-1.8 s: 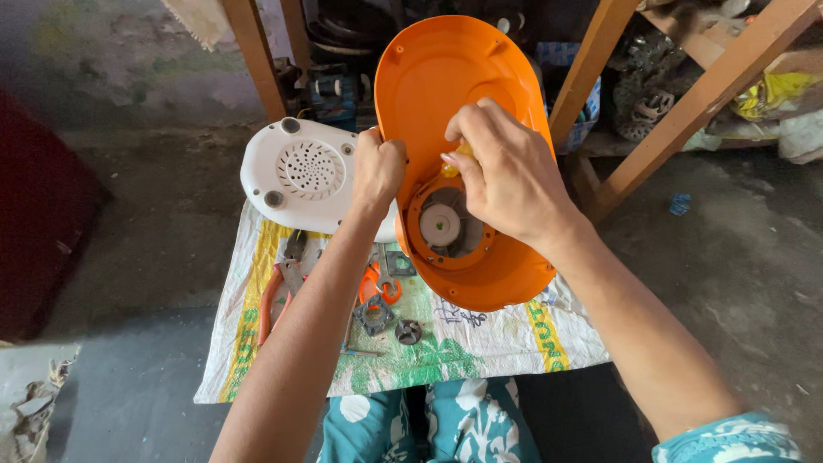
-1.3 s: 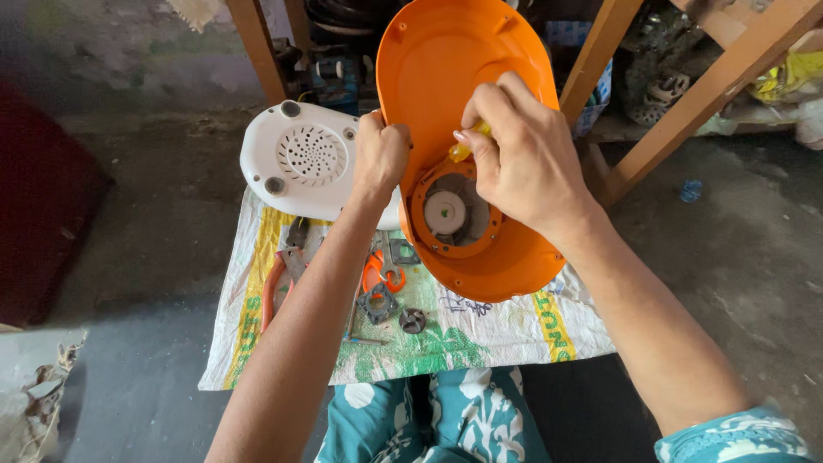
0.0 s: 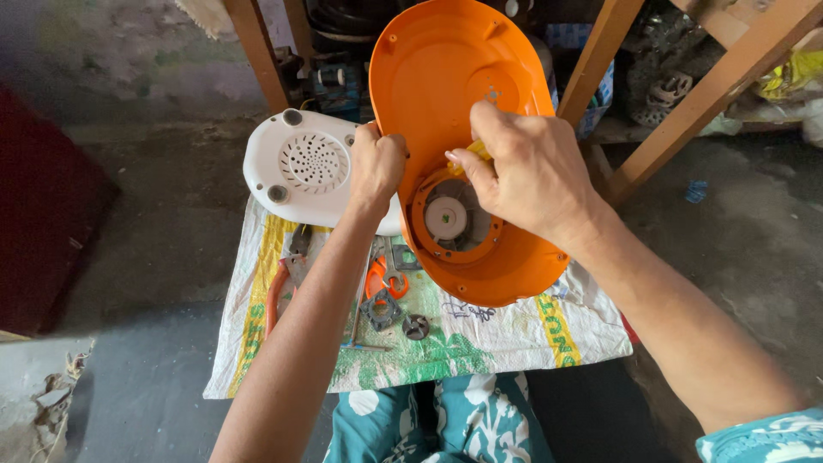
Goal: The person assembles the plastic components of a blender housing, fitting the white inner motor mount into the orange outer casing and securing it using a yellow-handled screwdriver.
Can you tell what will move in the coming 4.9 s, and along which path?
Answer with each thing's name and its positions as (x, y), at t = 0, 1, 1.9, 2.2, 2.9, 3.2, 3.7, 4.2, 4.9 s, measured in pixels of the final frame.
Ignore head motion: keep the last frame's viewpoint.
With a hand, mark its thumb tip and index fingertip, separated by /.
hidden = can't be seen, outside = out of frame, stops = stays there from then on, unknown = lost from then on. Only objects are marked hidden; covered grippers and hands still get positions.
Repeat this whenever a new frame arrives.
yellow-handled screwdriver: (468, 157) (483, 151) (465, 166) (459, 169) stops
left hand: (395, 138)/(398, 132) (393, 143)/(399, 146) (394, 148)/(400, 149) (394, 149)/(401, 148) (393, 151)/(400, 154) (392, 150)/(399, 152) (391, 150)/(400, 154) (390, 149)/(399, 151) (389, 149)/(395, 146)
right hand: (453, 148)/(488, 139) (468, 157)/(493, 139) (473, 171)/(472, 163) (462, 181)/(463, 168) (471, 181)/(459, 174) (483, 186)/(457, 180) stops

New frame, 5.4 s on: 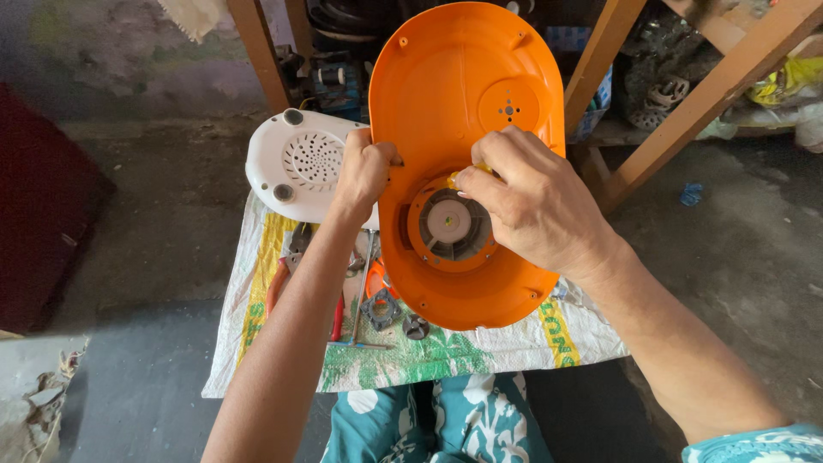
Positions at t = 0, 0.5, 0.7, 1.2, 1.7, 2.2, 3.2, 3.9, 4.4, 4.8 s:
yellow-handled screwdriver: (463, 175) (462, 175) (462, 176) (468, 176) (461, 192) (456, 191) (450, 175) (438, 169) (450, 170) (456, 173)
left hand: (391, 152)/(399, 154) (392, 151)/(396, 147) (390, 150)/(397, 154) (396, 142)/(404, 146) (415, 179)/(391, 155) (405, 174)/(386, 156) (404, 168)/(386, 149) (404, 157)/(378, 151) (400, 164)/(376, 151) (401, 164)/(380, 150)
right hand: (485, 185)/(463, 178) (486, 186)/(464, 177) (480, 184)/(464, 177) (485, 187)/(470, 182) (485, 202)/(468, 194) (483, 202)/(463, 192) (473, 185)/(465, 186) (423, 170)/(455, 156) (456, 167)/(456, 160) (466, 173)/(465, 166)

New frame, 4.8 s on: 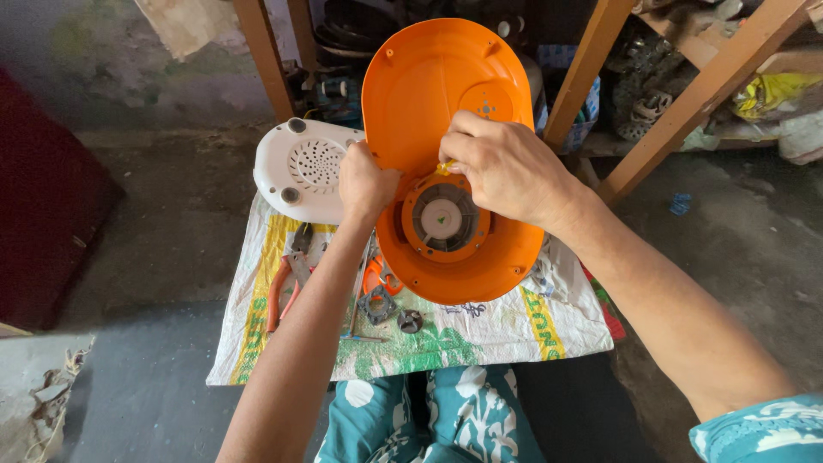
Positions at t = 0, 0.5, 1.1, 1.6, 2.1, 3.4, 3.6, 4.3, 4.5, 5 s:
yellow-handled screwdriver: (445, 167) (446, 163) (443, 163) (442, 164) (433, 163) (429, 160) (432, 154) (438, 160) (439, 154) (454, 159)
right hand: (454, 167)/(453, 161) (439, 169)/(457, 153) (437, 165)/(454, 150) (436, 169)/(459, 156) (452, 168)/(445, 162) (430, 157)/(443, 153) (424, 145)/(447, 141) (437, 153)/(451, 146) (433, 149)/(453, 144) (453, 153)/(465, 149)

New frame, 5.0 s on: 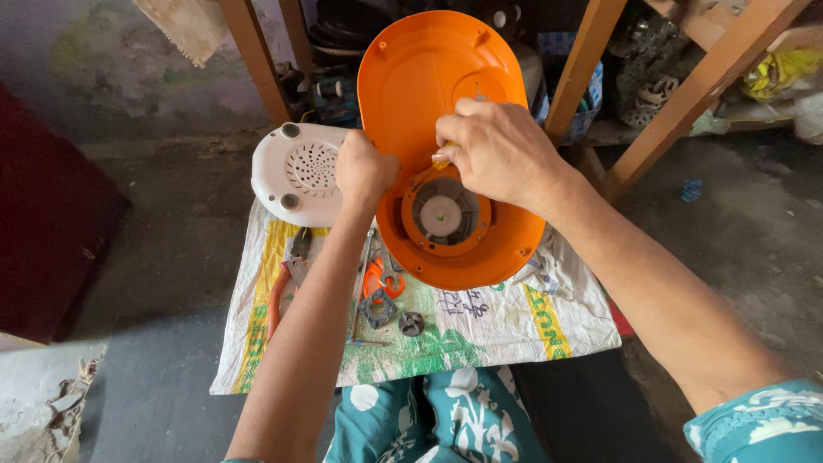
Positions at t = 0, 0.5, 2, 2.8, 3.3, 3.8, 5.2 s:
yellow-handled screwdriver: (442, 158) (442, 163) (447, 162) (434, 161) (424, 162) (423, 149) (417, 135)
left hand: (389, 154)/(372, 148) (389, 163)/(379, 157) (394, 160)/(384, 152) (398, 160)/(381, 148) (407, 153)/(379, 145) (399, 151)/(376, 145) (404, 144)/(378, 147)
right hand: (441, 152)/(453, 147) (433, 156)/(456, 152) (440, 160)/(460, 153) (445, 161)/(446, 156) (441, 159)/(440, 156) (426, 150)/(433, 140) (415, 128)/(438, 126)

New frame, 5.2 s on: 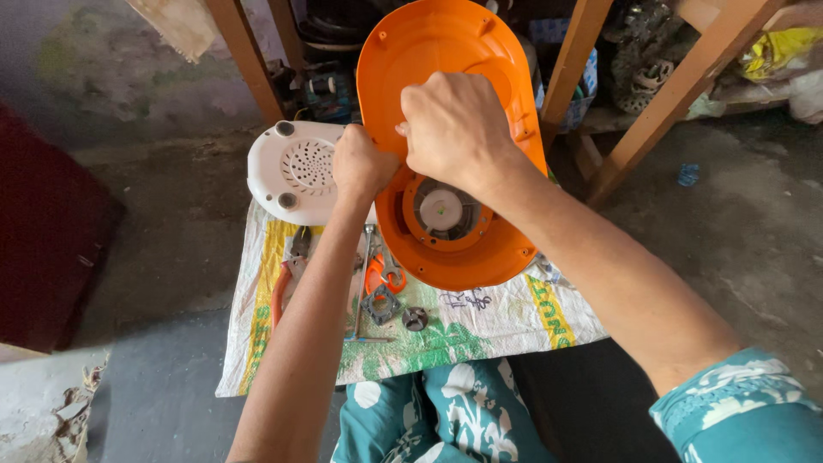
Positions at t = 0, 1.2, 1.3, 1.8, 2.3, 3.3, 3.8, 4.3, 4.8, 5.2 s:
yellow-handled screwdriver: (413, 136) (535, 122) (526, 126) (506, 136) (508, 138) (506, 145) (502, 152) (500, 152) (483, 146) (483, 140)
left hand: (400, 144)/(374, 148) (384, 166)/(363, 158) (379, 169)/(358, 157) (383, 169)/(356, 143) (387, 172)/(362, 156) (388, 173)/(365, 158) (387, 171)/(364, 152) (390, 169)/(366, 149) (396, 163)/(373, 145) (392, 164)/(369, 152)
right hand: (411, 129)/(433, 126) (536, 119)/(552, 84) (527, 124)/(535, 89) (506, 141)/(510, 111) (504, 142)/(514, 117) (502, 149)/(513, 125) (498, 152)/(513, 134) (495, 151)/(510, 136) (479, 145)/(489, 132) (470, 127)/(496, 110)

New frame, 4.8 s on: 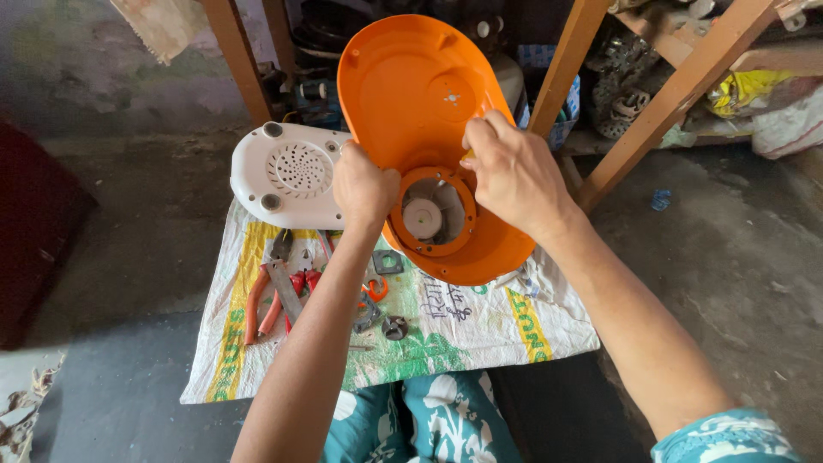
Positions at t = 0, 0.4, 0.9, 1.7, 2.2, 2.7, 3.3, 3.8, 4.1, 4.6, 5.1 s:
orange blender casing: (435, 149) (428, 151) (449, 161) (419, 146) (424, 151) (417, 155) (421, 154) (423, 147) (432, 148) (436, 157) (425, 147)
yellow-handled screwdriver: (469, 158) (469, 153) (465, 153) (473, 155) (467, 152) (486, 147) (481, 158) (465, 150) (464, 148) (477, 146) (476, 143)
left hand: (384, 170)/(362, 153) (380, 172)/(358, 159) (395, 182)/(377, 160) (368, 168)/(350, 157) (371, 176)/(351, 163) (361, 178)/(341, 164) (366, 176)/(347, 166) (371, 172)/(350, 159) (377, 174)/(357, 157) (379, 177)/(359, 161) (368, 168)/(353, 158)
right hand: (465, 157)/(476, 145) (458, 140)/(482, 125) (455, 137)/(475, 137) (469, 137)/(493, 131) (465, 135)/(483, 125) (493, 150)/(492, 134) (491, 163)/(485, 145) (477, 151)/(475, 133) (470, 141)/(482, 132) (488, 132)/(483, 117) (482, 131)/(487, 119)

